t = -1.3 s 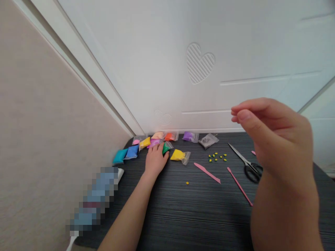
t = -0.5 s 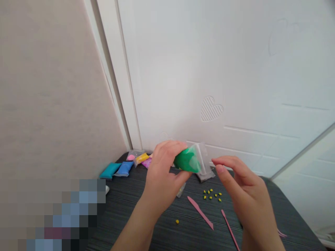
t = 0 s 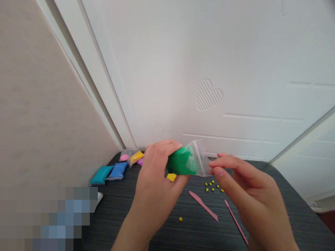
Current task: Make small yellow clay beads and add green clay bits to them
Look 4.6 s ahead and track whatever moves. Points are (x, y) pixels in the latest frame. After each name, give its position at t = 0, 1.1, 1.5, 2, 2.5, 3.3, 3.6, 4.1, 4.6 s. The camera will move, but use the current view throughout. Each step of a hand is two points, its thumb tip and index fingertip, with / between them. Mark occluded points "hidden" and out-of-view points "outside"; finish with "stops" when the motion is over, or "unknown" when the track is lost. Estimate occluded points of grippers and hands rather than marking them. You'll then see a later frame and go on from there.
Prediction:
zip bag of green clay: (187, 160) (198, 171) (203, 151) (193, 152) (188, 148) (198, 158) (200, 165) (205, 174) (200, 166)
left hand: (182, 166)/(183, 148) (195, 175)/(199, 157) (193, 168)/(195, 165) (194, 168)/(198, 170) (194, 167)/(194, 175) (197, 173)/(200, 143) (198, 173)/(202, 152) (199, 179)/(207, 159) (194, 171)/(201, 155)
right hand: (214, 173)/(209, 168) (218, 176)/(215, 175) (215, 165)/(212, 165) (206, 172)/(197, 169) (201, 168)/(196, 168) (210, 165)/(208, 167) (213, 171)/(212, 173) (232, 196)/(218, 186) (215, 178)/(208, 173)

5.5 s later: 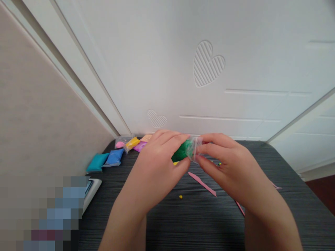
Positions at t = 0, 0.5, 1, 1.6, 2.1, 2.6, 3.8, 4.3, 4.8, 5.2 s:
small green clay piece: hidden hidden hidden (240, 132) (230, 136) (237, 134) (218, 159) hidden hidden hidden
right hand: (199, 155)/(193, 158) (200, 156)/(194, 157) (203, 157)/(197, 151) (243, 133)/(243, 126) (232, 141)/(239, 141) (239, 135)/(236, 123) (199, 157)/(195, 162) (209, 148)/(204, 148) (219, 140)/(218, 142) (223, 136)/(221, 138)

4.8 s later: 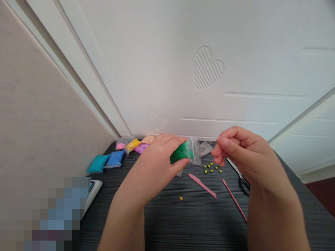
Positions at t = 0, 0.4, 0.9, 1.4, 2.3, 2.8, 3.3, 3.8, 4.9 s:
zip bag of green clay: (185, 151) (185, 151) (185, 151) (186, 151) (186, 150) (187, 150) (187, 150) (187, 149) (193, 153)
small green clay piece: hidden hidden hidden hidden (250, 137) (241, 130) (259, 137) hidden hidden
left hand: (189, 159)/(191, 142) (190, 159)/(191, 142) (190, 159)/(190, 141) (191, 159)/(192, 141) (192, 159)/(192, 141) (192, 160)/(193, 141) (192, 160)/(192, 141) (192, 159)/(193, 141) (182, 144)/(185, 143)
right hand: (219, 142)/(218, 144) (223, 138)/(221, 140) (231, 132)/(230, 137) (237, 132)/(240, 135) (252, 125)/(252, 138) (242, 126)/(241, 126) (276, 120)/(259, 136) (249, 124)/(250, 121) (201, 148)/(198, 150)

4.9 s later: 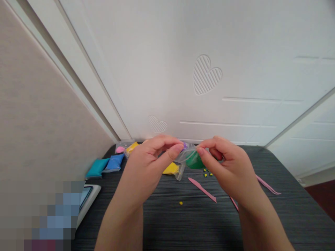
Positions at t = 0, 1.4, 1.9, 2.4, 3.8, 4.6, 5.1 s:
left hand: (182, 148)/(185, 147) (191, 154)/(191, 156) (189, 153)/(189, 154) (189, 152)/(189, 152) (180, 155)/(184, 156) (183, 148)/(186, 148) (183, 149)/(185, 150)
right hand: (201, 152)/(198, 154) (198, 156)/(194, 156) (201, 153)/(198, 154) (204, 150)/(201, 151) (207, 154)/(205, 153) (198, 159)/(195, 156) (196, 156)/(203, 167)

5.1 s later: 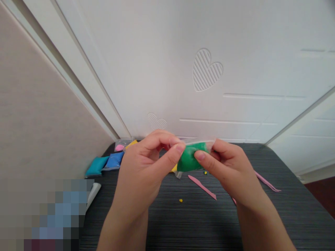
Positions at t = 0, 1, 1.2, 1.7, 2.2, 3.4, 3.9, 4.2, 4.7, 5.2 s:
zip bag of green clay: (192, 156) (183, 147) (181, 145) (184, 147) (166, 138) (166, 136) (163, 148) (151, 167) (149, 162) (149, 162)
small green clay piece: hidden hidden hidden hidden hidden (223, 130) (243, 135) (262, 140) (331, 154) (257, 145)
left hand: (182, 146)/(184, 147) (178, 146)/(181, 140) (175, 145)/(176, 141) (185, 150)/(182, 164) (160, 134)/(166, 149) (159, 131)/(168, 140) (163, 150)/(158, 159) (153, 163)/(146, 170) (171, 175)/(176, 165) (173, 167)/(173, 158)
right hand: (196, 154)/(203, 165) (196, 153)/(191, 149) (188, 159)/(186, 161) (193, 161)/(196, 172) (214, 138)/(203, 130) (226, 129)/(223, 120) (254, 141)/(252, 141) (266, 132)/(259, 137) outside/(325, 158) (256, 148)/(266, 130)

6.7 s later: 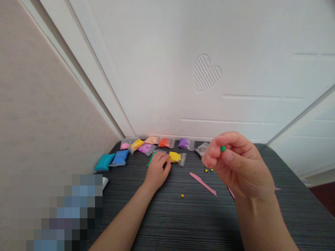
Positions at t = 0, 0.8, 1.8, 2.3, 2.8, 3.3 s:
small green clay piece: (223, 149) (235, 150) (235, 135) (218, 136) (217, 144) (226, 138)
right hand: (223, 154)/(224, 143) (240, 146)/(234, 154) (239, 129)/(227, 143) (219, 138)/(215, 128) (214, 148)/(218, 140) (229, 134)/(222, 143)

